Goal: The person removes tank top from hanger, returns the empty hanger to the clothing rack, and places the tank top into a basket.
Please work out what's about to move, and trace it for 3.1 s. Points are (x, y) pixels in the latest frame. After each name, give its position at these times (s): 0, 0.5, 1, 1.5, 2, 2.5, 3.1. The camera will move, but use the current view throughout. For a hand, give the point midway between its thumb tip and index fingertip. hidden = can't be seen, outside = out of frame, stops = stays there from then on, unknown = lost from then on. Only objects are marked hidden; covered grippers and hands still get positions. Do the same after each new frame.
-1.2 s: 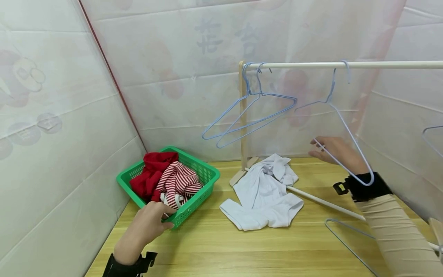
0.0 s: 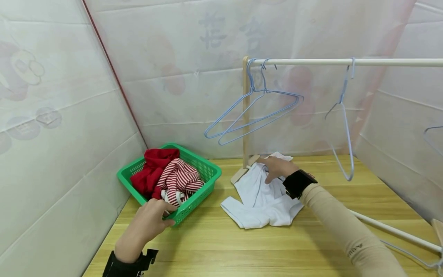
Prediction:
white tank top: (264, 195) (264, 195) (264, 195) (264, 194) (265, 195) (264, 192) (261, 183)
left hand: (178, 222) (178, 222) (178, 222) (177, 222) (174, 218) (147, 197) (142, 197)
right hand: (265, 173) (266, 179) (268, 180) (274, 173) (275, 172) (271, 163) (271, 154)

